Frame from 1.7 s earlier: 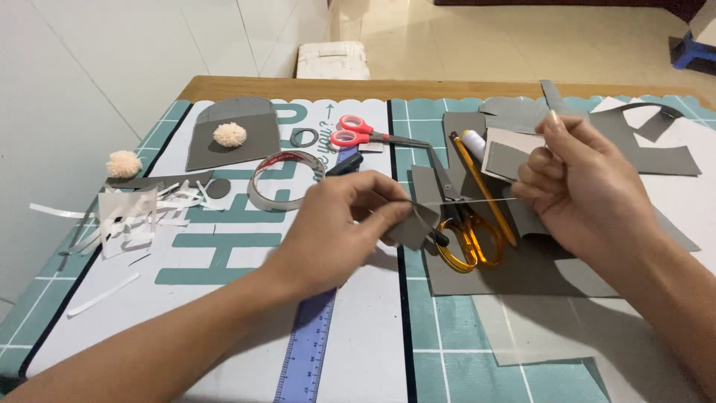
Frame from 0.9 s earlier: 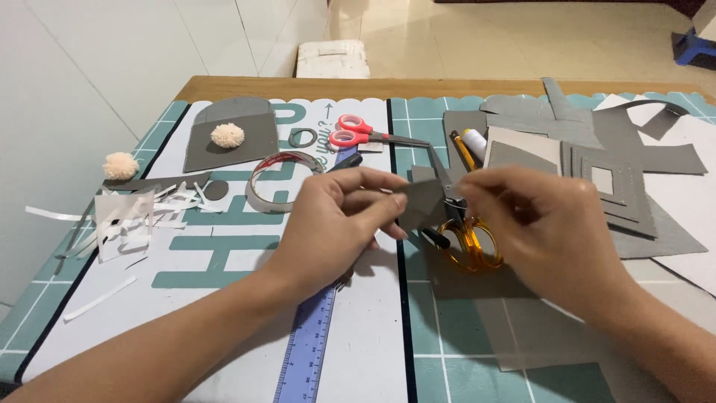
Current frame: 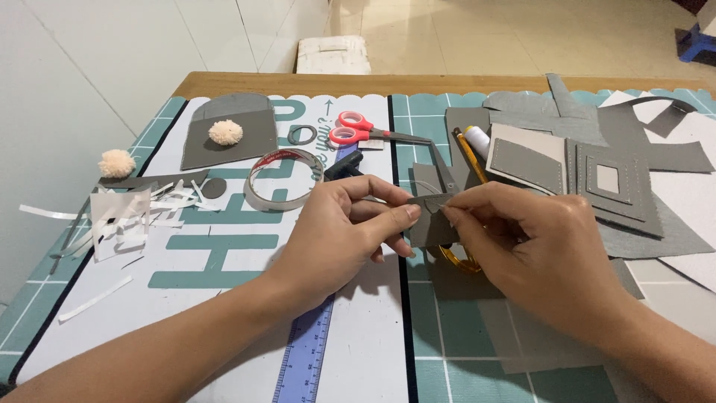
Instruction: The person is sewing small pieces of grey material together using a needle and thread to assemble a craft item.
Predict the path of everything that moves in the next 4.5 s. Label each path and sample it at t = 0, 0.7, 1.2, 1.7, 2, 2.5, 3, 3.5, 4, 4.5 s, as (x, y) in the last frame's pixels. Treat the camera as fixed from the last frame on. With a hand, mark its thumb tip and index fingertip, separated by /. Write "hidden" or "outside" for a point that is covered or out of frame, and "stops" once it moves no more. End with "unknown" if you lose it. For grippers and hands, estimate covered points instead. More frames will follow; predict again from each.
small grey fabric piece: (430, 221) (432, 225) (434, 206) (436, 208) (450, 230) (400, 183) (404, 182) (430, 223) stops
sewing needle with white thread: (440, 207) (436, 209) (431, 206) (477, 169) (446, 202) (568, 142) (477, 168) (438, 201) (438, 206) (438, 208)
left hand: (419, 210)/(414, 212) (418, 226)/(424, 221) (412, 212)/(420, 201) (416, 219)/(427, 208) (428, 230)/(439, 226) (383, 176)/(388, 170) (389, 177)/(389, 173) (418, 206)/(414, 208) (416, 203)/(415, 209) (416, 211)/(417, 209)
right hand: (459, 216)/(452, 222) (449, 218)/(447, 222) (432, 219)/(429, 254) (478, 177)/(473, 190) (459, 192)/(447, 212) (577, 136)/(592, 143) (489, 178)/(480, 179) (453, 209)/(451, 213) (454, 214)/(449, 217) (452, 220)/(444, 223)

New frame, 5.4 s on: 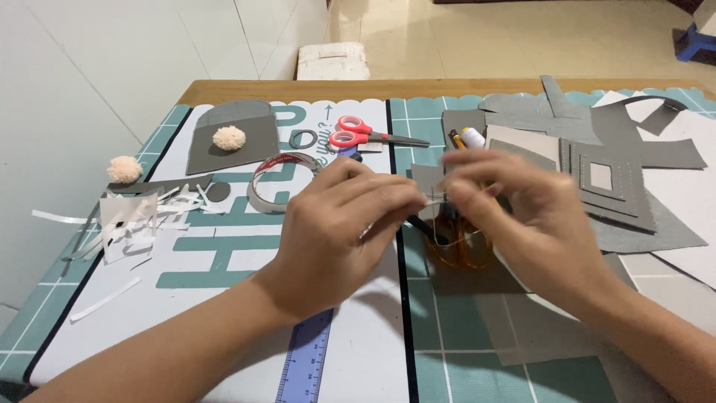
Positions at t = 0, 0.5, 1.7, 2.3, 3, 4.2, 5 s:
small grey fabric piece: (430, 208) (444, 212) (423, 220) (427, 221) (428, 223) stops
sewing needle with white thread: (439, 185) (453, 195) (432, 202) (430, 206) (433, 206) stops
left hand: (417, 208)/(419, 197) (426, 215)/(429, 207) (413, 203)/(416, 202) (414, 206)/(417, 213) (417, 209)/(419, 212) (420, 212)/(423, 214) (420, 214)/(424, 207)
right hand: (454, 193)/(437, 189) (476, 174)/(473, 194) (446, 209)/(444, 214) (446, 213)/(441, 214) (448, 215)/(444, 212) (448, 216)/(446, 214) (454, 215)/(451, 214)

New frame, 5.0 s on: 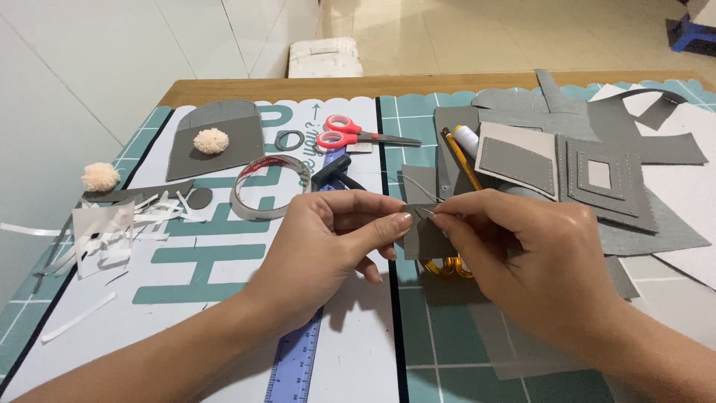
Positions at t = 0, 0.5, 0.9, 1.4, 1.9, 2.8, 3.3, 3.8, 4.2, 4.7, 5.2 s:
small grey fabric piece: (423, 233) (423, 235) (416, 231) (421, 205) (421, 212) (425, 248) (354, 146) (415, 231) stops
sewing needle with white thread: (427, 213) (425, 215) (416, 221) (417, 211) (416, 215) (540, 136) (548, 131) (425, 208) (424, 210) stops
left hand: (409, 222)/(414, 213) (411, 225)/(415, 217) (400, 232)/(405, 229) (402, 224)/(406, 216) (406, 228)/(410, 217) (399, 229)/(408, 227) (333, 147)/(337, 141) (405, 213)/(407, 213) stops
right hand: (445, 221)/(441, 220) (441, 222)/(441, 223) (435, 230)/(436, 241) (428, 226)/(415, 234) (424, 219)/(433, 258) (544, 124)/(547, 136) (555, 127)/(567, 107) (437, 219)/(435, 229) (437, 222)/(435, 234) (436, 224)/(431, 234) (435, 226)/(427, 234)

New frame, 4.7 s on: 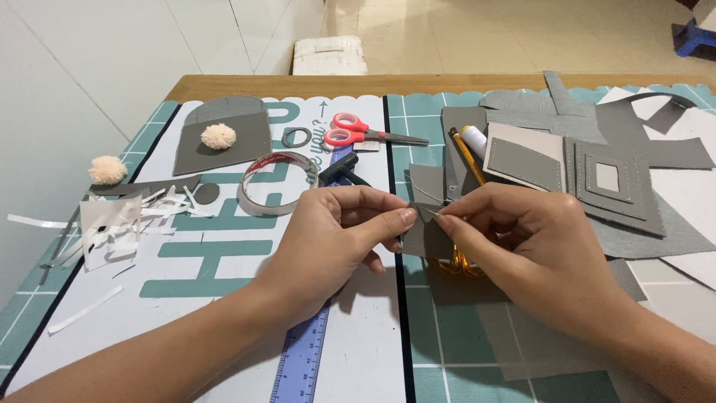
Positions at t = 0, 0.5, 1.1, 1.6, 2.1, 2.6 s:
small grey fabric piece: (424, 232) (421, 232) (422, 231) (426, 227) (428, 188) (435, 203)
sewing needle with white thread: (431, 212) (429, 213) (422, 217) (427, 211) (420, 194) (430, 204)
left hand: (414, 214)/(416, 219) (415, 215)/(415, 216) (405, 226)/(410, 221) (418, 227)/(421, 220) (408, 204)/(412, 195) (420, 211)/(423, 206)
right hand: (445, 223)/(440, 233) (444, 225)/(435, 234) (440, 230)/(439, 248) (431, 220)/(435, 238) (429, 216)/(439, 245) (433, 211)/(433, 241)

